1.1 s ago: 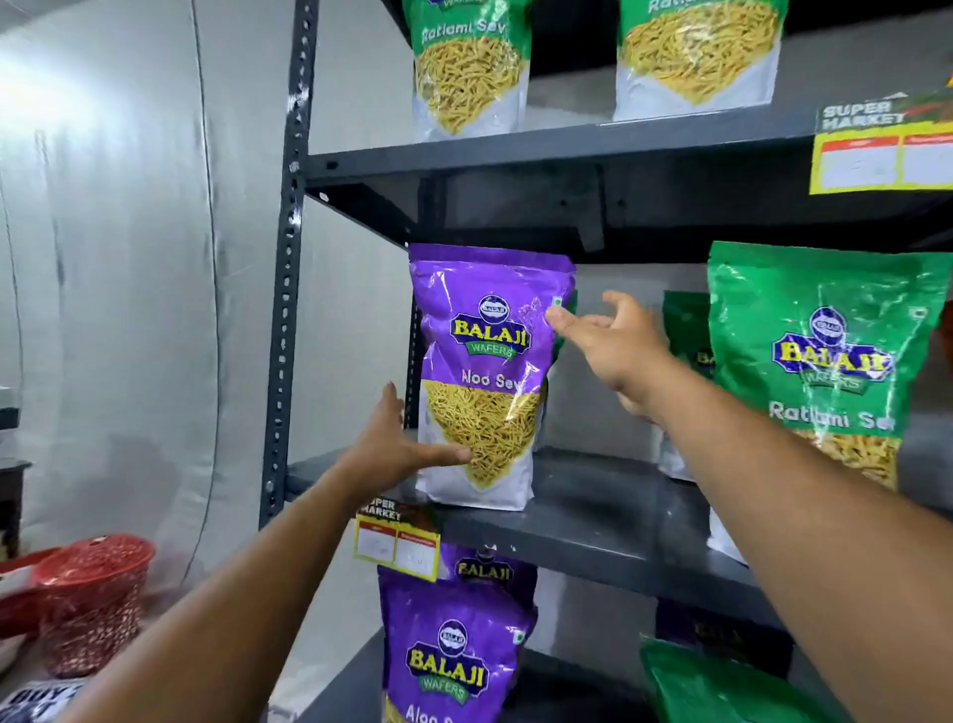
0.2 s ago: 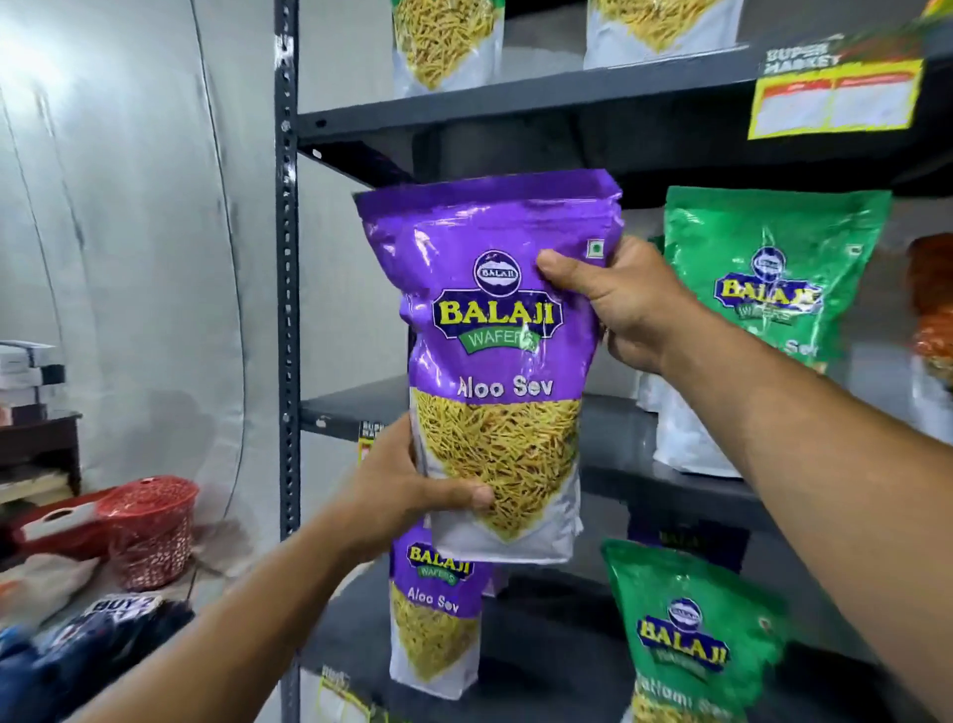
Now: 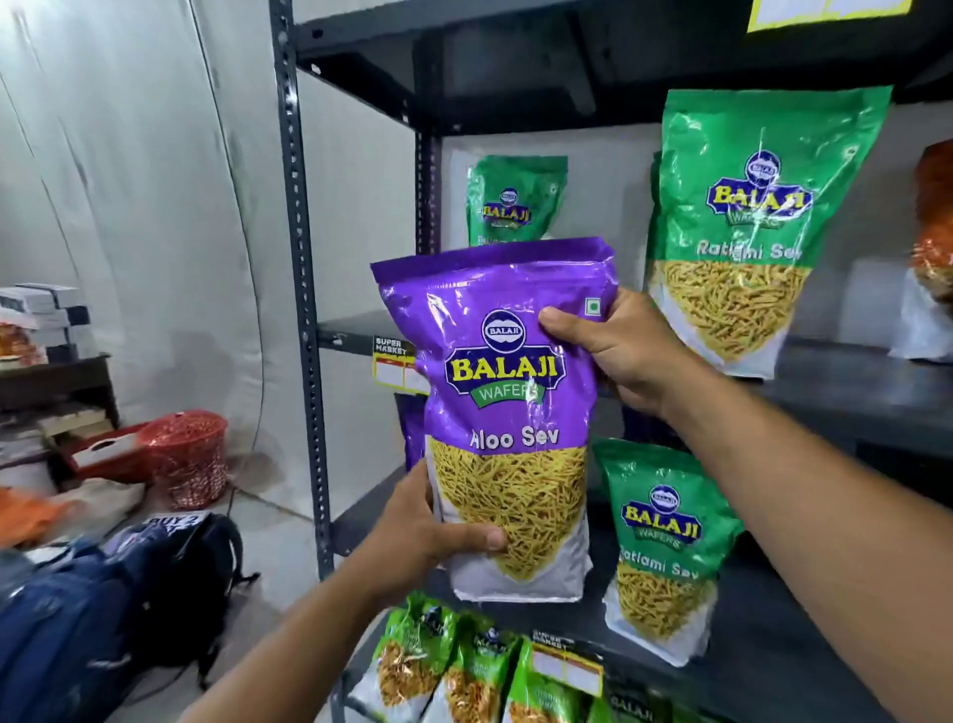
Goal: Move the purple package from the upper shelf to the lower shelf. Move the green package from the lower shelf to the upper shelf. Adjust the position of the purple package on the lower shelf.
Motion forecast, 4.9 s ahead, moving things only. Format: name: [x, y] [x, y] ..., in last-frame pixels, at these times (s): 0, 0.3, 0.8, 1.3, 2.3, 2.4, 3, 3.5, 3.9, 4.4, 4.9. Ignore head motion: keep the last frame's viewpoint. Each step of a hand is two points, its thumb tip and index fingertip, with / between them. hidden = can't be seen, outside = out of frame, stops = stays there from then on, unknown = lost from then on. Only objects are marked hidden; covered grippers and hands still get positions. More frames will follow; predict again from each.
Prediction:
purple Balaji Aloo Sev package: [503, 422] [512, 525] [531, 519] [542, 510] stops
green Balaji Ratlami Sev package: [666, 552] [666, 552] [666, 552] [666, 552] [715, 570] [723, 575] [694, 615] [592, 272] [565, 242] [553, 245] [553, 245]
left hand: [502, 557]/[489, 484] [514, 630]/[490, 568] [555, 593]/[516, 549] [601, 655]/[555, 582] [673, 696]/[658, 629] [673, 715]/[659, 650] outside [558, 435]/[504, 361] [533, 351]/[504, 284] [507, 397]/[475, 356] [522, 557]/[507, 525]
right hand: [538, 333]/[541, 318] [557, 445]/[557, 423] [578, 442]/[573, 435] [608, 442]/[608, 402] [749, 509]/[761, 508] [760, 511]/[772, 510] [752, 520]/[767, 527] [649, 156]/[683, 169] [593, 164]/[651, 157] [583, 276]/[617, 245] [584, 480]/[606, 462]

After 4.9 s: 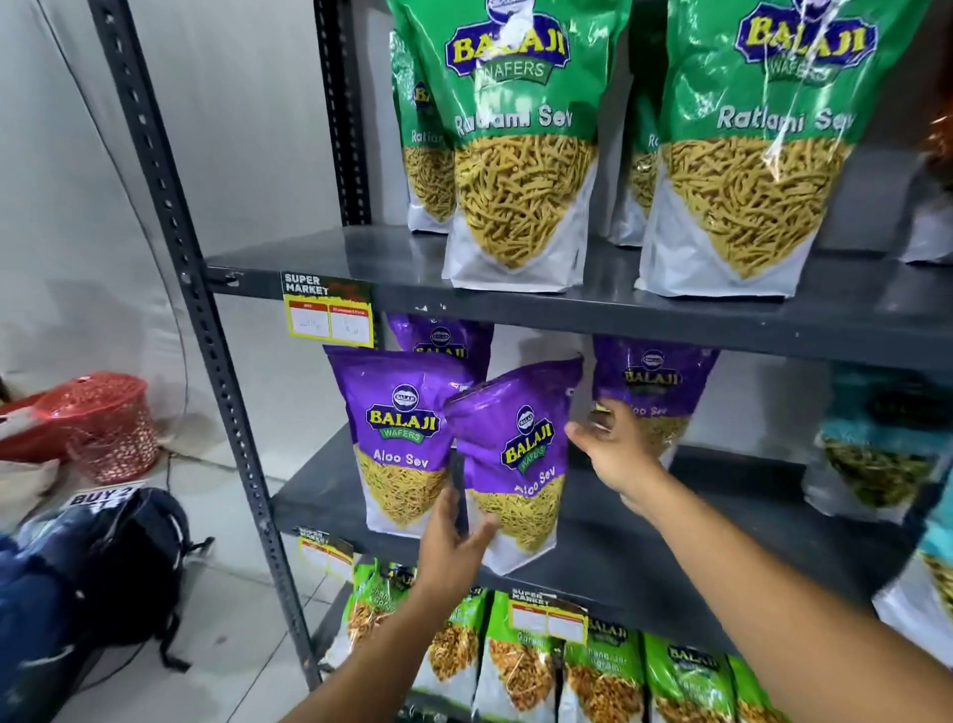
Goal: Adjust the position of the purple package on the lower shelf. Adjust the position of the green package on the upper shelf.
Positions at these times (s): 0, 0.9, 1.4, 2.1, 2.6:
purple Balaji Aloo Sev package: [515, 465] [648, 480] [660, 484] [636, 473] [636, 473]
green Balaji Ratlami Sev package: [514, 122] [514, 122] [514, 122] [514, 124] [433, 127]
left hand: [498, 521]/[477, 485] [594, 534]/[601, 517] [596, 558]/[622, 539] [443, 170]/[441, 174] [328, 115]/[444, 199]
right hand: [564, 428]/[585, 404] [686, 445]/[680, 442] [688, 578]/[678, 549] [559, 251]/[602, 193] [454, 260]/[464, 243]

